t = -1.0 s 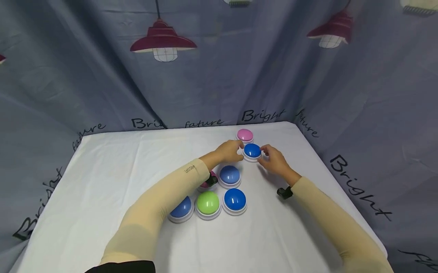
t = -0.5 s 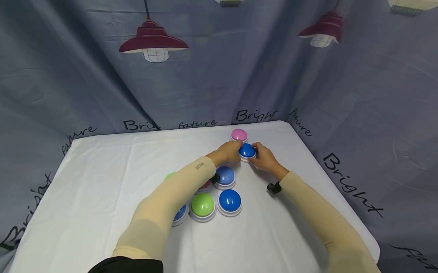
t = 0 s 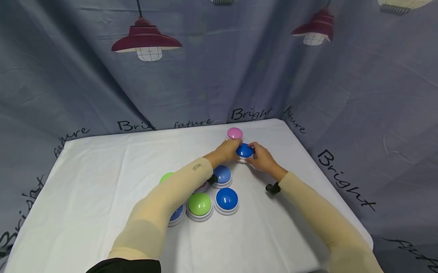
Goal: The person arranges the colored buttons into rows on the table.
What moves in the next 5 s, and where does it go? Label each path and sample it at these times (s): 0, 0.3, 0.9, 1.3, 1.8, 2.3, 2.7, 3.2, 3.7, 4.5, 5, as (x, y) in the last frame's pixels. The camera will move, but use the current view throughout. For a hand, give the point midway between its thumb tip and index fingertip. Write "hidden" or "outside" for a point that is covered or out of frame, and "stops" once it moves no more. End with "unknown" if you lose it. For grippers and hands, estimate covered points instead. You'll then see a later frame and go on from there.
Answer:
dark blue round button: (244, 152) (248, 157) (252, 176) (252, 186) (254, 195) stops
left hand: (247, 152) (250, 157) (255, 177) (256, 187) (257, 195) (256, 197) (252, 195) (241, 162) (231, 140) (236, 137) (237, 140)
right hand: (253, 152) (256, 158) (260, 178) (260, 188) (261, 196) (262, 198) (263, 195) (259, 165) (251, 142) (245, 137) (245, 143)

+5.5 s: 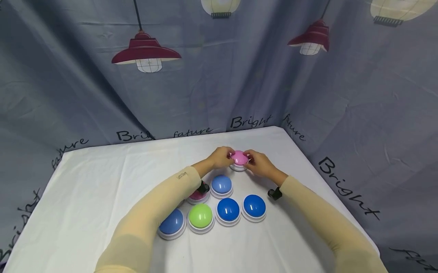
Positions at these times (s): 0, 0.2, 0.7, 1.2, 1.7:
pink round button: (240, 159) (241, 165) (246, 174) (248, 182) (247, 183)
left hand: (240, 157) (243, 163) (247, 170) (248, 176) (247, 178)
right hand: (249, 160) (251, 166) (255, 174) (258, 182) (257, 183)

